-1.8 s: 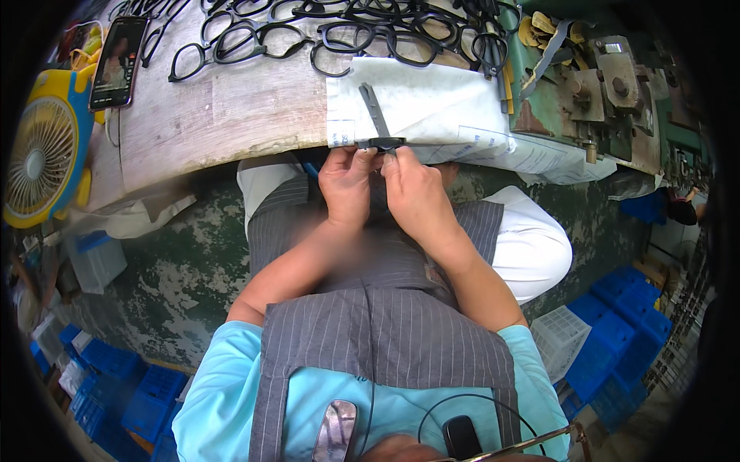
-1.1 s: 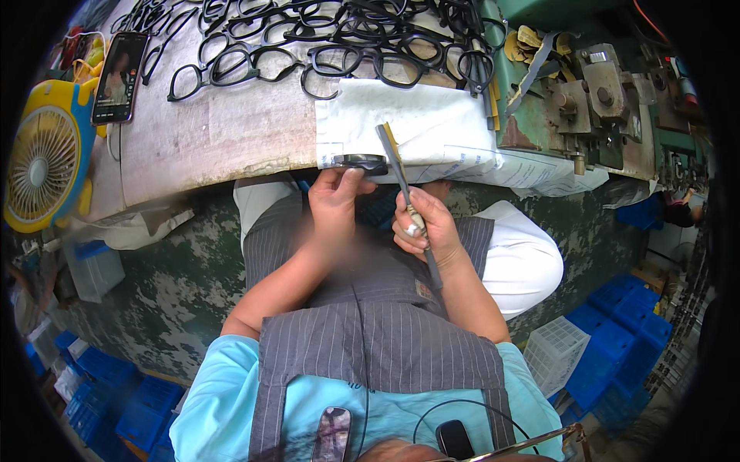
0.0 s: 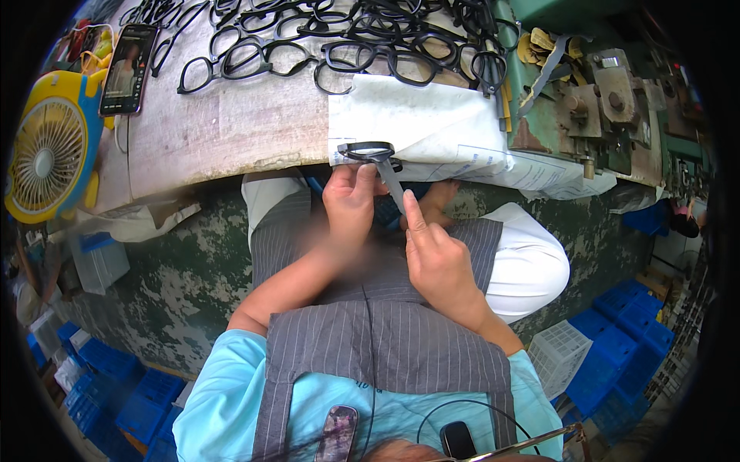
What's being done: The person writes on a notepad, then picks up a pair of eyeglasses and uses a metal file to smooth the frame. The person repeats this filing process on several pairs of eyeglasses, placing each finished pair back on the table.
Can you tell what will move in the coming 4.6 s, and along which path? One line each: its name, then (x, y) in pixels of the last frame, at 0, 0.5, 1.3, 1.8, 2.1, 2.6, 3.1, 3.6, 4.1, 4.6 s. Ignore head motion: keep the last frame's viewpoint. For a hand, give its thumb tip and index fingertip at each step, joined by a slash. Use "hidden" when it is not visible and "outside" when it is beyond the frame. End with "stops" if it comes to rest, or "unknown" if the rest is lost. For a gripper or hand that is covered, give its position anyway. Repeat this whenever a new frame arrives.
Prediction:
flat metal file: (405, 208) (393, 192) (395, 197) (397, 182) (397, 191) (389, 191) (390, 189) (389, 178) (391, 156) (386, 157)
right hand: (410, 240)/(408, 196) (405, 236)/(397, 188) (407, 238)/(401, 191) (409, 228)/(406, 181) (405, 235)/(405, 188) (402, 241)/(399, 193) (403, 234)/(397, 188) (401, 227)/(399, 181) (406, 210)/(406, 164) (400, 218)/(400, 169)

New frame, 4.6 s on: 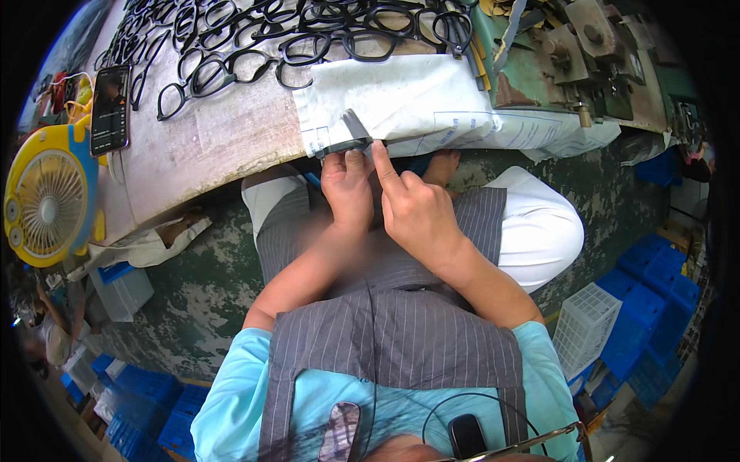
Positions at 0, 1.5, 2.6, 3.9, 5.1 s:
flat metal file: (365, 140) (383, 172) (381, 162) (375, 132) (471, 182)
black eyeglass frame: (345, 147) (361, 140) (374, 138) (375, 135) (341, 145)
left hand: (349, 146)/(358, 150) (351, 143)/(356, 142) (358, 145)/(359, 140) (363, 144)/(360, 139) (341, 162)/(352, 163)
right hand: (391, 199)/(380, 150) (402, 209)/(390, 160) (402, 201)/(388, 157) (395, 175)/(387, 130) (475, 169)/(445, 132)

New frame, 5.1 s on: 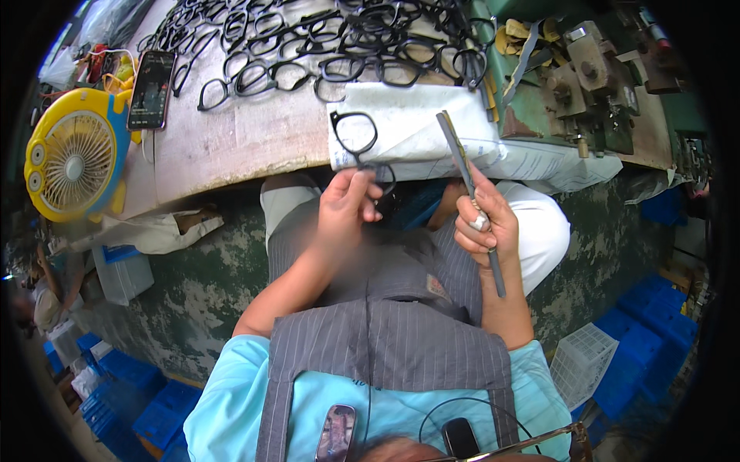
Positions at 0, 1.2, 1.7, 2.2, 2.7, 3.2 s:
flat metal file: (475, 201) (435, 203) (456, 196) (460, 193) (462, 207) (410, 206)
black eyeglass frame: (362, 159) (383, 182) (401, 189) (350, 46) hidden hidden
black eyeglass frame: (271, 76) (271, 76) (271, 76) (271, 76) (267, 73) (300, 107)
left hand: (360, 175)/(369, 178) (378, 199)/(386, 204) (388, 187)/(390, 177) (364, 76)/(358, 59) (332, 73)/(324, 66) (292, 90)/(293, 90)
right hand: (479, 189)/(456, 156) (421, 209)/(413, 197) (441, 198)/(434, 189) (447, 199)/(438, 190) (445, 216)/(442, 205) (417, 216)/(414, 202)

